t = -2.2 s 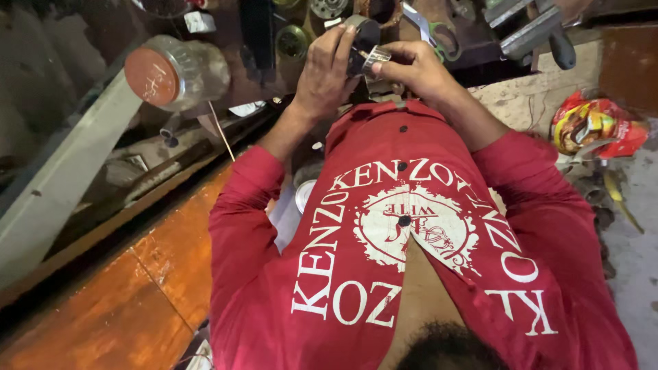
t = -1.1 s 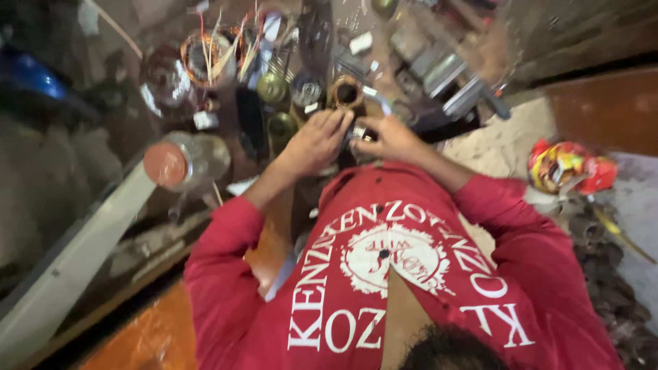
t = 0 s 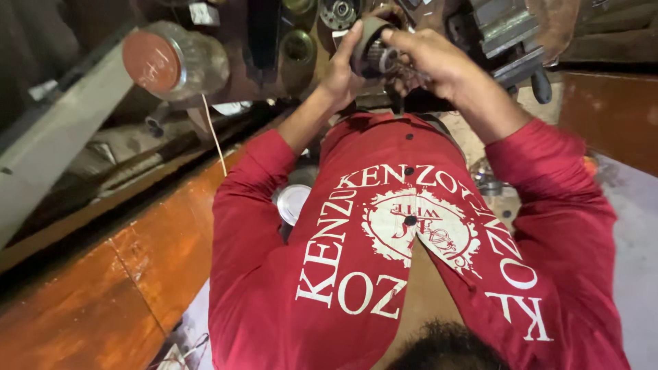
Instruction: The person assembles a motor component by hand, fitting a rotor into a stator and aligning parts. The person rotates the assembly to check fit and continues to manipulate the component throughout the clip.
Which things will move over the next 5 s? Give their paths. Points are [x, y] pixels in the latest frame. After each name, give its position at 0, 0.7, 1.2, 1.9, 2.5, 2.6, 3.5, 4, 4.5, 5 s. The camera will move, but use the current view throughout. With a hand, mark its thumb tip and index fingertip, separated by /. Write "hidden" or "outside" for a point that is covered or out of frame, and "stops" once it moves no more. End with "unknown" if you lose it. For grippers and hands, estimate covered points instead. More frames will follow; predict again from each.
dark round motor end cover: [367, 46] [354, 49] [292, 70] [312, 67] [333, 57] [331, 59] [315, 68] [311, 62] [320, 66] [345, 72]
metal rotor with shaft: [382, 57] [352, 49] [292, 70] [313, 64] [333, 57] [330, 59] [314, 68] [309, 62] [320, 65] [345, 68]
stator with copper windings: [389, 16] [391, 21] [393, 24] [455, 3] [432, 29] [420, 32] [407, 47] [401, 39] [388, 45] [395, 40]
left hand: [355, 22]/[393, 29] [340, 25]/[388, 21] [271, 59]/[318, 42] [295, 54]/[336, 40] [307, 43]/[354, 28] [305, 45]/[352, 32] [286, 58]/[328, 39] [281, 57]/[322, 40] [294, 58]/[325, 47] [326, 63]/[350, 62]
right hand: [387, 34]/[380, 60] [382, 45]/[386, 31] [395, 39]/outside [443, 28]/outside [457, 25]/[441, 25] [438, 27]/[427, 25] [404, 71]/[425, 22] [395, 70]/[397, 49] [393, 71]/[387, 62] [418, 71]/[418, 69]

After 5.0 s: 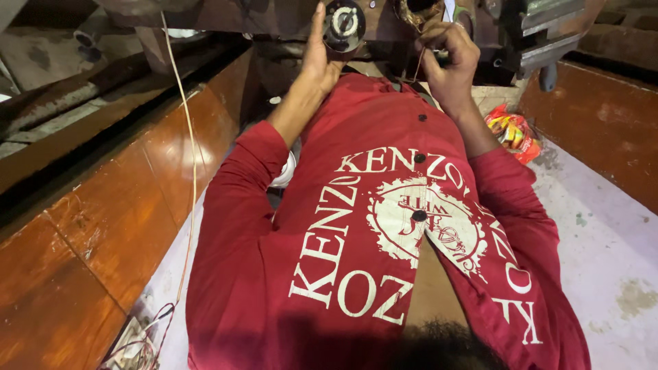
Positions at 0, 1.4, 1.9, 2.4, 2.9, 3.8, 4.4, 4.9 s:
dark round motor end cover: [343, 27] [332, 14] stops
metal rotor with shaft: [344, 22] [332, 9] stops
left hand: [319, 7]/[346, 12] [405, 57]/[408, 18] [405, 37]/[410, 26] [414, 14]/[419, 11] [414, 21]/[417, 13] [353, 38]/[360, 49] [372, 36]/[374, 30] [402, 39]/[405, 30]
right hand: [425, 46]/[427, 43] [437, 37]/[444, 22] [431, 39]/[431, 28] [442, 16]/[438, 10] [429, 28]/[426, 23] [386, 58]/[383, 45] [388, 53]/[392, 39] [411, 55]/[405, 37]

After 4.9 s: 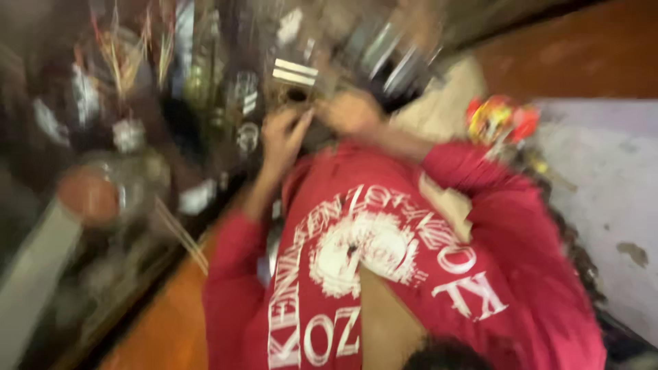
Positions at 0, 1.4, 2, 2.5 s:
left hand: [305, 120]/[304, 113] [311, 108]/[311, 102] [319, 115]/[317, 105] [283, 128]/[280, 120]
right hand: [325, 121]/[313, 113] [324, 104]/[333, 111] [343, 89]/[336, 105] [294, 124]/[286, 120]

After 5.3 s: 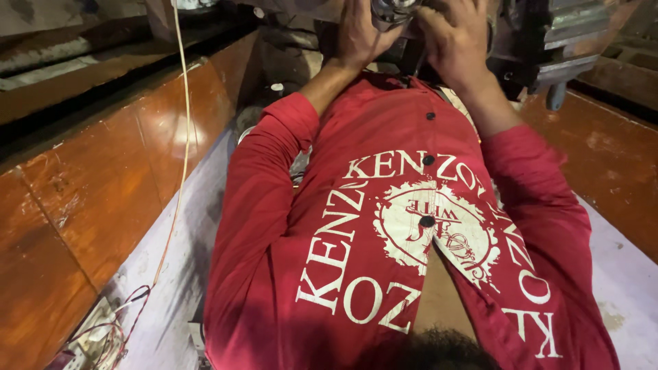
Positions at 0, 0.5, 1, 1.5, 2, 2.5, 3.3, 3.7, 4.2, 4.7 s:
dark round motor end cover: [392, 10] [389, 5] outside [396, 5] [395, 6] [389, 14] [408, 21] [410, 22] [415, 21] [401, 26]
metal rotor with shaft: [399, 4] outside outside outside outside [404, 8] [421, 16] [424, 15] [425, 15] hidden
stator with copper windings: outside outside [448, 2] [456, 19] [452, 22] [455, 35] [425, 39] [416, 38] [405, 36] [417, 28]
left hand: [406, 22]/outside [399, 22]/outside [406, 15]/outside [409, 23]/outside [412, 30]/outside [404, 38]/outside [413, 43]/outside [419, 45]/outside [423, 46]/outside [429, 51]/outside
right hand: [431, 28]/[421, 12] [433, 41]/outside [433, 38]/outside [462, 45]/outside [458, 45]/outside [465, 60]/outside [454, 65]/outside [453, 63]/outside [446, 67]/outside [452, 38]/outside

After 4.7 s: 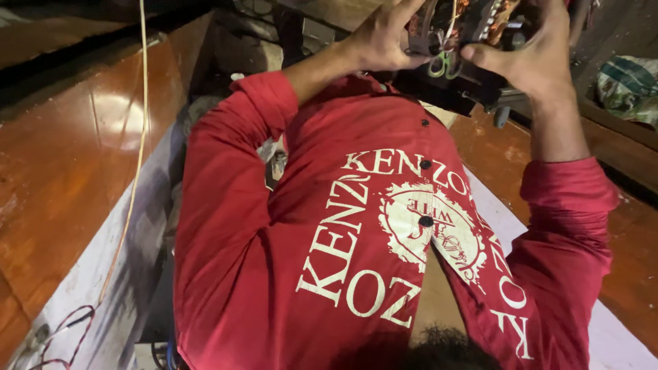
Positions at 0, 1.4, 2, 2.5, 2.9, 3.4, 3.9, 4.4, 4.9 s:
dark round motor end cover: [419, 29] [500, 21] [521, 22] [533, 10] [571, 19] [593, 23] [608, 27] [595, 34] [603, 38]
metal rotor with shaft: hidden [564, 48] [547, 89] [564, 84] [561, 114] [575, 124] [589, 136] [583, 142] [583, 141]
stator with copper windings: [477, 25] [539, 44] [587, 97] [620, 99] [622, 118] [621, 124] [645, 134] [641, 141] [638, 144]
left hand: [431, 60]/outside [482, 66]/outside [466, 66]/outside [475, 54]/outside [483, 56]/outside [512, 58]/[639, 12] [521, 64]/[648, 22] [512, 65]/[635, 18] [523, 67]/[628, 36]
right hand: [466, 49]/outside [490, 75]/[603, 42] [493, 114]/outside [514, 113]/outside [514, 121]/outside [521, 131]/outside [535, 124]/outside [526, 151]/outside [520, 149]/outside

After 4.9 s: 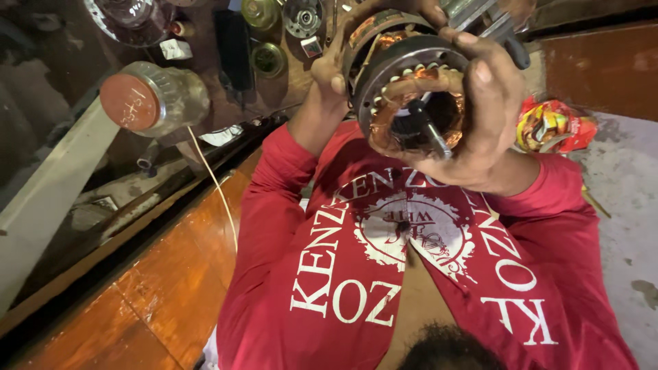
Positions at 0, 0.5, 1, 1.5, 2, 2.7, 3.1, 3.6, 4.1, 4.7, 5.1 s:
dark round motor end cover: [385, 31] [378, 33] [363, 33] [373, 32] [382, 24] [383, 25] [379, 29] [382, 34] [366, 35] [401, 25] [455, 30]
metal rotor with shaft: [413, 109] [405, 123] [397, 105] [415, 93] [418, 103] [425, 108] [419, 100] [409, 115] [403, 95] [476, 64] [552, 14]
stator with copper windings: [415, 99] [404, 111] [398, 93] [411, 83] [412, 88] [422, 91] [415, 85] [406, 101] [397, 84] [459, 54] [520, 18]
left hand: [340, 91]/[415, 7] [333, 95]/[404, 9] [324, 74]/[377, 17] [342, 37]/[418, 20] [339, 67]/[412, 7] [346, 66]/[414, 3] [340, 54]/[431, 12] [329, 63]/[414, 25] [319, 55]/[409, 36] [383, 48]/outside [420, 119]/[414, 56]
right hand: [370, 144]/[480, 70] [362, 159]/[469, 90] [380, 132]/[461, 57] [381, 126]/[476, 50] [379, 119]/[478, 57] [386, 134]/[496, 67] [376, 119]/[481, 55] [383, 147]/[466, 80] [384, 123]/[456, 51] [405, 110]/[521, 7] [469, 91]/outside

